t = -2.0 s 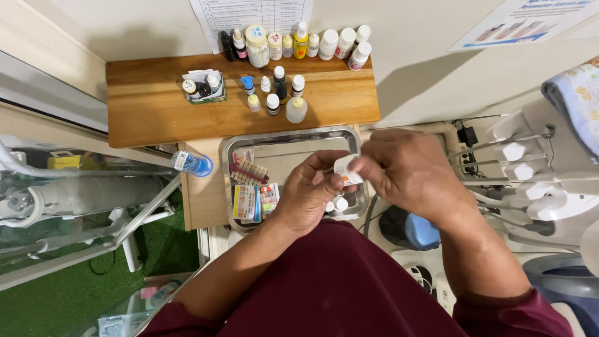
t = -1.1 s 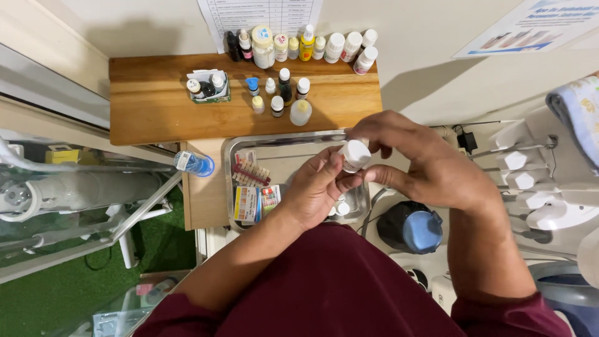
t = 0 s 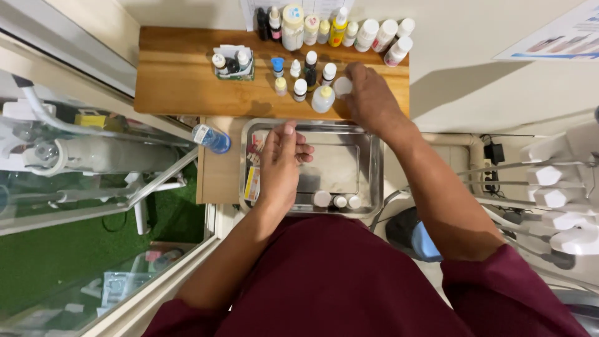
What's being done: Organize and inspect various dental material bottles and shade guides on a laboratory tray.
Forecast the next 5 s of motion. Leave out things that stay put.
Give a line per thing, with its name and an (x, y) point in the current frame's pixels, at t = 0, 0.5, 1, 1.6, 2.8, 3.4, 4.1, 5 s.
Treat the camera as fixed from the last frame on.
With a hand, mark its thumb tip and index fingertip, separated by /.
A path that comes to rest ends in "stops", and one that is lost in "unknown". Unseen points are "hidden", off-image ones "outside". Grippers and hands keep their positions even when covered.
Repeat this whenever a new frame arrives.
dark bottle with green label and white cap: (338, 202) (344, 200) (379, 139) (404, 118) (405, 119) (449, 100) (397, 131) (403, 130)
left hand: (289, 129)/(298, 127) (286, 129)/(294, 127) (354, 149)/(367, 137) (386, 142)/(395, 121) (390, 150)/(394, 119) (395, 156)/(386, 112) (362, 132)/(386, 115) (380, 148)/(397, 138)
right hand: (345, 98)/(349, 73) (347, 208)/(331, 189) (392, 140)/(388, 119) (430, 102)/(410, 83) (435, 103)/(416, 86) (469, 95)/(463, 73) (422, 129)/(416, 109) (432, 116)/(419, 101)

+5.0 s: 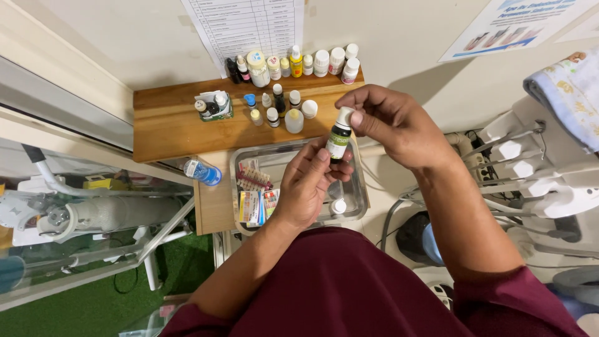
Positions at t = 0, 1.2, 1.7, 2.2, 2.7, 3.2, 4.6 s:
dark bottle with green label and white cap: (340, 135) (305, 88) stops
small white bottle: (338, 206) (338, 206) (338, 206) (332, 201) (339, 152) (355, 123) (338, 125)
left hand: (322, 153)/(338, 142) (265, 166)/(269, 157) (274, 165)/(279, 158) (290, 158)/(296, 152) (329, 172)/(331, 148) (340, 137)/(356, 129) (319, 132)/(341, 133)
right hand: (352, 117)/(342, 108) (307, 85)/(305, 75) (309, 94)/(306, 77) (337, 211)/(322, 200) (342, 152)/(339, 136) (363, 108)/(351, 103) (346, 107)/(341, 105)

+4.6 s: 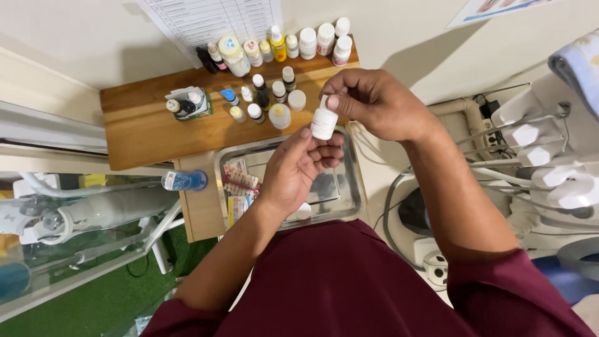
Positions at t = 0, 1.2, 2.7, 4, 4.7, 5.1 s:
small white bottle: (325, 119) (319, 114) (310, 81) stops
white jar with red-patterned label: (303, 212) (303, 212) (303, 212) (312, 110) stops
left hand: (303, 130)/(329, 129) (302, 128)/(321, 118) (216, 124)/(226, 116) (300, 129)/(298, 113) (291, 123)/(303, 112) (288, 122)/(305, 111)
right hand: (331, 101)/(326, 98) (323, 95)/(316, 94) (300, 184)/(278, 174) (318, 109)/(309, 96) (322, 108)/(310, 94) (320, 110)/(313, 98)

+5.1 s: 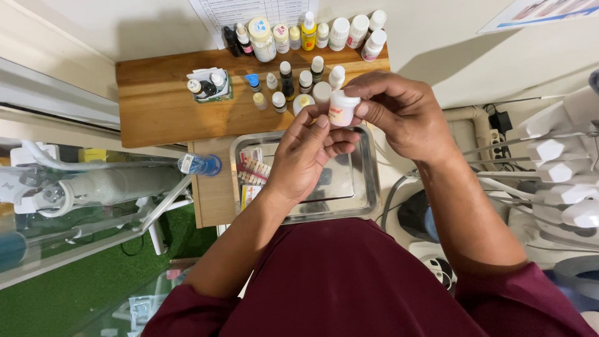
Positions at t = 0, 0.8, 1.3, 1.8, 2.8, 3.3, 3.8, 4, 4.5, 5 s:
white jar with red-patterned label: (343, 109) (342, 107) (347, 107) (347, 106) (343, 113) (352, 105) (348, 100) (347, 99) (344, 93) (344, 93)
left hand: (321, 119)/(338, 108) (339, 129)/(328, 110) (339, 126)/(339, 106) (340, 125)/(335, 106) (329, 120)/(339, 107) (278, 117)/(289, 110) (242, 139)/(251, 135) (181, 155)/(193, 149) (162, 166)/(145, 152) (211, 171)/(193, 157)
right hand: (357, 109)/(352, 96) (358, 112)/(353, 93) (361, 110)/(360, 95) (364, 110)/(363, 96) (358, 115)/(357, 103) (348, 116)/(358, 100) (336, 107)/(348, 98) (338, 110)/(347, 96) (341, 114)/(352, 106) (337, 134)/(343, 127)

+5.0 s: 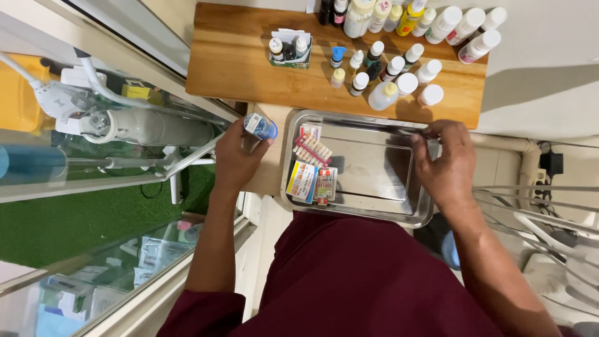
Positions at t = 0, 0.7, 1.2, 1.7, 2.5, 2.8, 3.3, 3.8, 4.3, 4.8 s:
clear blue bottle: (260, 126) (274, 68) stops
tooth shade guide with pink holder: (313, 152) (312, 151) (319, 146) (384, 127) (407, 125) stops
left hand: (271, 140)/(257, 121) (285, 85)/(270, 61) (275, 87)/(251, 67) (358, 131)/(369, 114) (380, 130)/(387, 112) stops
right hand: (417, 136)/(429, 131) (327, 157)/(334, 150) (331, 154)/(336, 141) (409, 130)/(405, 119) (439, 128)/(431, 113) (437, 129)/(430, 114) (437, 130)/(429, 114) (436, 130)/(429, 116) stops

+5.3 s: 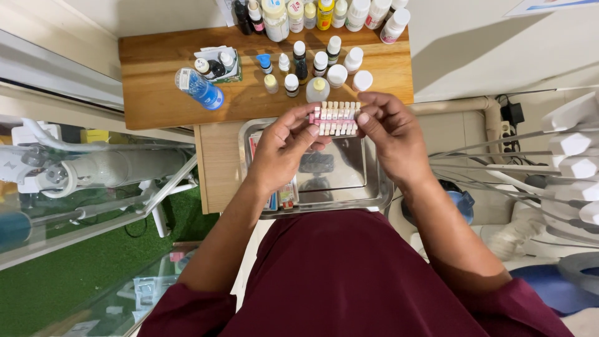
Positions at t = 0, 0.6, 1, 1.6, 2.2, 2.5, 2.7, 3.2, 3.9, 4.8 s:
clear blue bottle: (199, 89) (199, 89) (199, 89) (199, 89) (199, 89) (199, 89) (199, 89) (163, 78) stops
tooth shade guide with pink holder: (336, 119) (348, 112) (343, 114) (311, 142) (296, 130) (259, 118) (242, 104) (210, 104) stops
flat clear box with pink-orange label: (255, 144) (255, 144) (255, 144) (255, 144) (255, 144) (255, 144) (255, 144) (255, 144) (258, 148) (295, 122)
white box with yellow and blue stripes: (257, 191) (257, 191) (257, 191) (257, 191) (257, 191) (257, 191) (257, 191) (257, 191) (258, 188) (250, 151)
left hand: (316, 129)/(320, 106) (328, 130)/(330, 108) (321, 128)/(320, 104) (309, 157)/(310, 143) (272, 143)/(276, 137) (221, 140)/(218, 129) (204, 145)/(201, 136) (178, 87)/(142, 65) (258, 174)/(251, 158) (263, 152)/(251, 137)
right hand: (362, 116)/(361, 100) (374, 120)/(359, 110) (374, 120)/(361, 112) (322, 152)/(321, 134) (306, 138)/(308, 128) (267, 137)/(257, 125) (249, 126)/(238, 117) (221, 125)/(207, 115) (258, 152)/(272, 129) (311, 126)/(311, 118)

